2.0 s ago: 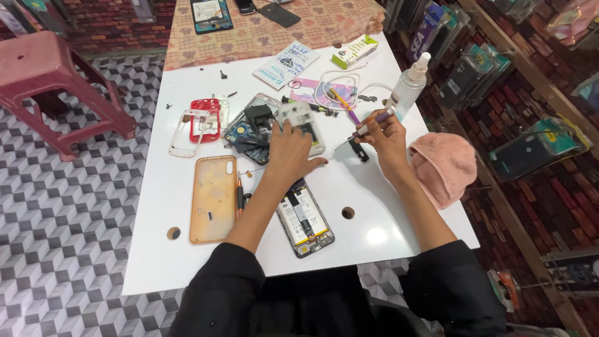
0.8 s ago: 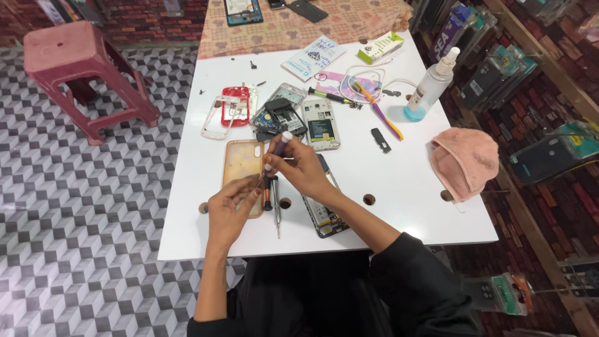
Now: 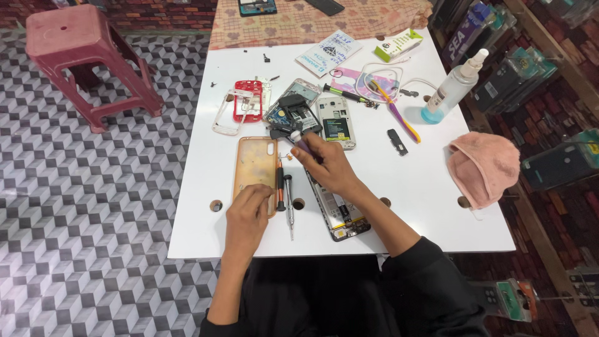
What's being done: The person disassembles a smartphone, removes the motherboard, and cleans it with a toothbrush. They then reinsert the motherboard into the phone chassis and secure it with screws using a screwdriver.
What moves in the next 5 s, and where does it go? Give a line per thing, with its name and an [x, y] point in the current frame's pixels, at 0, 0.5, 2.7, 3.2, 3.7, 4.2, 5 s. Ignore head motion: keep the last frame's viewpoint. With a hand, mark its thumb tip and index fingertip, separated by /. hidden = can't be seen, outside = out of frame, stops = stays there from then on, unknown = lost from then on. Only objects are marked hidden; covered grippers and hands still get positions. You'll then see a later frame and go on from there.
purple and white screwdriver: [302, 145] [332, 127] outside [255, 10] [333, 62] [470, 153] [486, 265]
opened black smartphone: [337, 206] [337, 206] [337, 206] [337, 206] [337, 206] [336, 195] [387, 191]
large black device chassis with white battery: [256, 5] [256, 5] [256, 5] [248, 22] outside [417, 159] [459, 241]
blue motherboard: hidden hidden [262, 46] hidden hidden hidden [468, 212]
right hand: [295, 151]/[305, 155] [316, 130]/[321, 127] outside/[267, 5] [232, 42]/[269, 5] [267, 3]/outside [435, 191]/[452, 137] [432, 280]/[502, 233]

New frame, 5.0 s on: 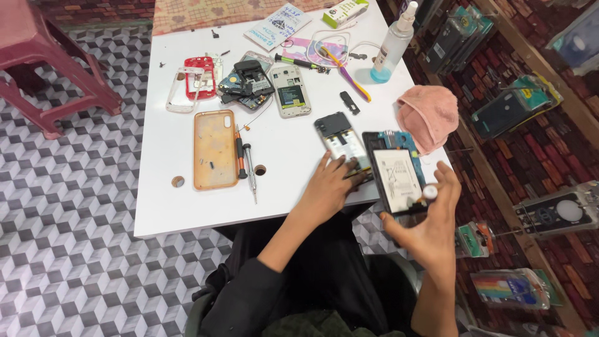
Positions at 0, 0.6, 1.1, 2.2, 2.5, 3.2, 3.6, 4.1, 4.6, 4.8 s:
purple and white screwdriver: [426, 195] [376, 208] [327, 178] [356, 190] [391, 187] [349, 196] [350, 200] stops
opened black smartphone: [344, 150] [372, 135] stops
large black device chassis with white battery: [397, 173] [354, 189] [315, 167] [320, 174] stops
blue motherboard: [412, 154] [370, 171] [328, 148] [339, 170] stops
left hand: [348, 187]/[361, 175] [317, 134]/[327, 125] [309, 143]/[311, 130] [310, 141]/[310, 125] [312, 144]/[310, 129] [306, 145]/[298, 134] [306, 144]/[294, 138] stops
right hand: [383, 216]/[437, 164] [345, 234]/[380, 199] [305, 196]/[324, 176] [361, 200]/[358, 187] [389, 189]/[396, 181] [345, 206]/[365, 185] [345, 209]/[366, 187] stops

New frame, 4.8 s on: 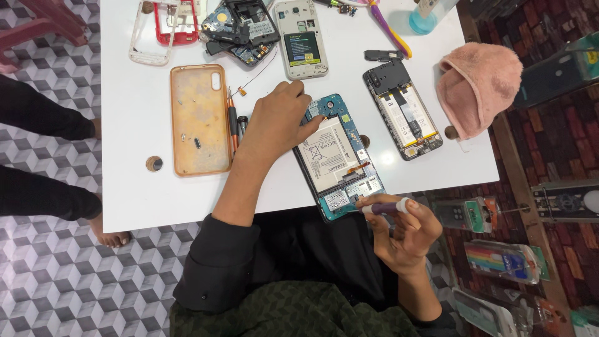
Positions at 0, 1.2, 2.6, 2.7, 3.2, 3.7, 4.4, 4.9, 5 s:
purple and white screwdriver: [379, 208] [372, 211] [373, 210] [376, 212] [374, 207] [371, 208] [387, 202] [430, 213] [429, 216]
left hand: [319, 119]/[301, 111] [320, 119]/[304, 108] [321, 119]/[303, 108] [321, 119]/[303, 109] [321, 118]/[304, 108] [324, 122]/[319, 105] [337, 214]/[341, 203] [332, 211]/[335, 209] [338, 210]/[336, 209]
right hand: [369, 211]/[406, 199] [368, 219]/[387, 208] [369, 221]/[381, 211] [368, 229]/[388, 212] [365, 222]/[389, 202] [365, 215]/[387, 205] [384, 206]/[418, 192] [423, 215]/[469, 207] [422, 220]/[468, 213]

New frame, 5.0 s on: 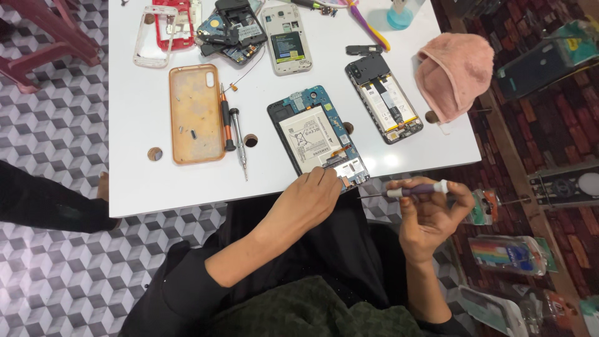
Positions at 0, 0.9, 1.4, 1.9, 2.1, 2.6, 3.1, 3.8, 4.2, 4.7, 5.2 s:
purple and white screwdriver: [409, 191] [365, 187] [345, 182] [344, 196] [344, 194] [345, 185] [345, 172] [384, 186] [377, 188] [376, 187] [368, 161]
left hand: [324, 191]/[322, 190] [319, 194]/[325, 187] [317, 195]/[324, 186] [316, 196]/[321, 186] [317, 199]/[323, 187] [318, 201]/[321, 187] [323, 198]/[322, 185] [321, 190]/[322, 185] [268, 174]/[262, 167] [198, 144]/[198, 131] [328, 199]/[322, 171]
right hand: [403, 195]/[444, 185] [357, 194]/[393, 181] [340, 191]/[359, 173] [343, 200]/[355, 191] [338, 210]/[357, 193] [341, 194]/[354, 178] [346, 176]/[363, 157] [384, 187]/[409, 173] [378, 187]/[400, 171] [378, 188]/[401, 169] [368, 171]/[379, 148]

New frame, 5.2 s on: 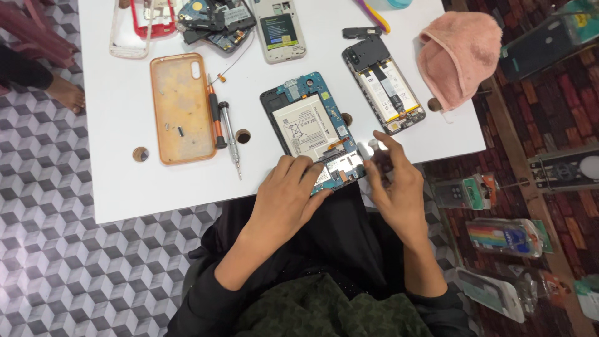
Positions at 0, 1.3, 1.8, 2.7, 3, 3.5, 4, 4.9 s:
purple and white screwdriver: [368, 154] [352, 148] [347, 166] [423, 162] [485, 149] [403, 187] [372, 146] [330, 89]
large black device chassis with white battery: [312, 132] [306, 130] [313, 142] [317, 145] stops
blue motherboard: [340, 126] [334, 123] [339, 134] [353, 102] [431, 111] [356, 119] [305, 103] [303, 98]
yellow and purple toothbrush: [369, 13] [369, 13] [369, 13] [369, 13] [369, 13] [369, 13] [369, 13] outside
left hand: [327, 196]/[319, 167] [324, 192]/[313, 163] [311, 155]/[305, 129] [316, 76]/[313, 46] [309, 74]/[313, 50] [289, 65]/[294, 47] [264, 49]/[265, 40] [268, 48]/[287, 38]
right hand: [368, 164]/[379, 141] [351, 185]/[350, 142] [348, 194]/[348, 160] [414, 149]/[420, 143] [476, 113]/[475, 123] [389, 134]/[396, 133] [354, 91]/[365, 47] [396, 0]/[401, 4]

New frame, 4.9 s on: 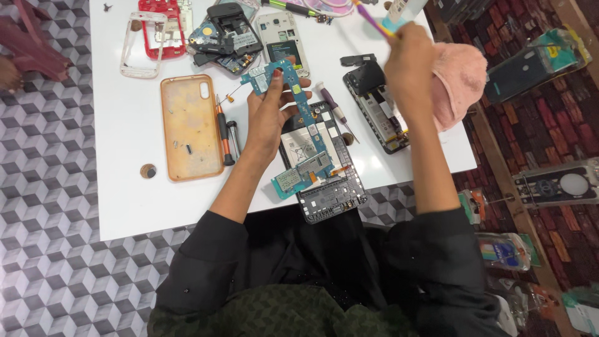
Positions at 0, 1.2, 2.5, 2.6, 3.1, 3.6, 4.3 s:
blue motherboard: [307, 118] [322, 116] stops
yellow and purple toothbrush: [376, 23] [345, 217] [344, 214] [340, 216] [344, 215] [344, 216] [353, 221]
left hand: [278, 72]/[294, 63] [294, 64]/[322, 56] [286, 67]/[313, 57] [284, 68]/[311, 58] [293, 70]/[313, 56] stops
right hand: [395, 32]/[399, 35] [359, 234]/[362, 227] [353, 235]/[357, 229] [346, 241]/[350, 231] [351, 242]/[355, 229] [352, 241]/[355, 235] [360, 244]/[363, 237]

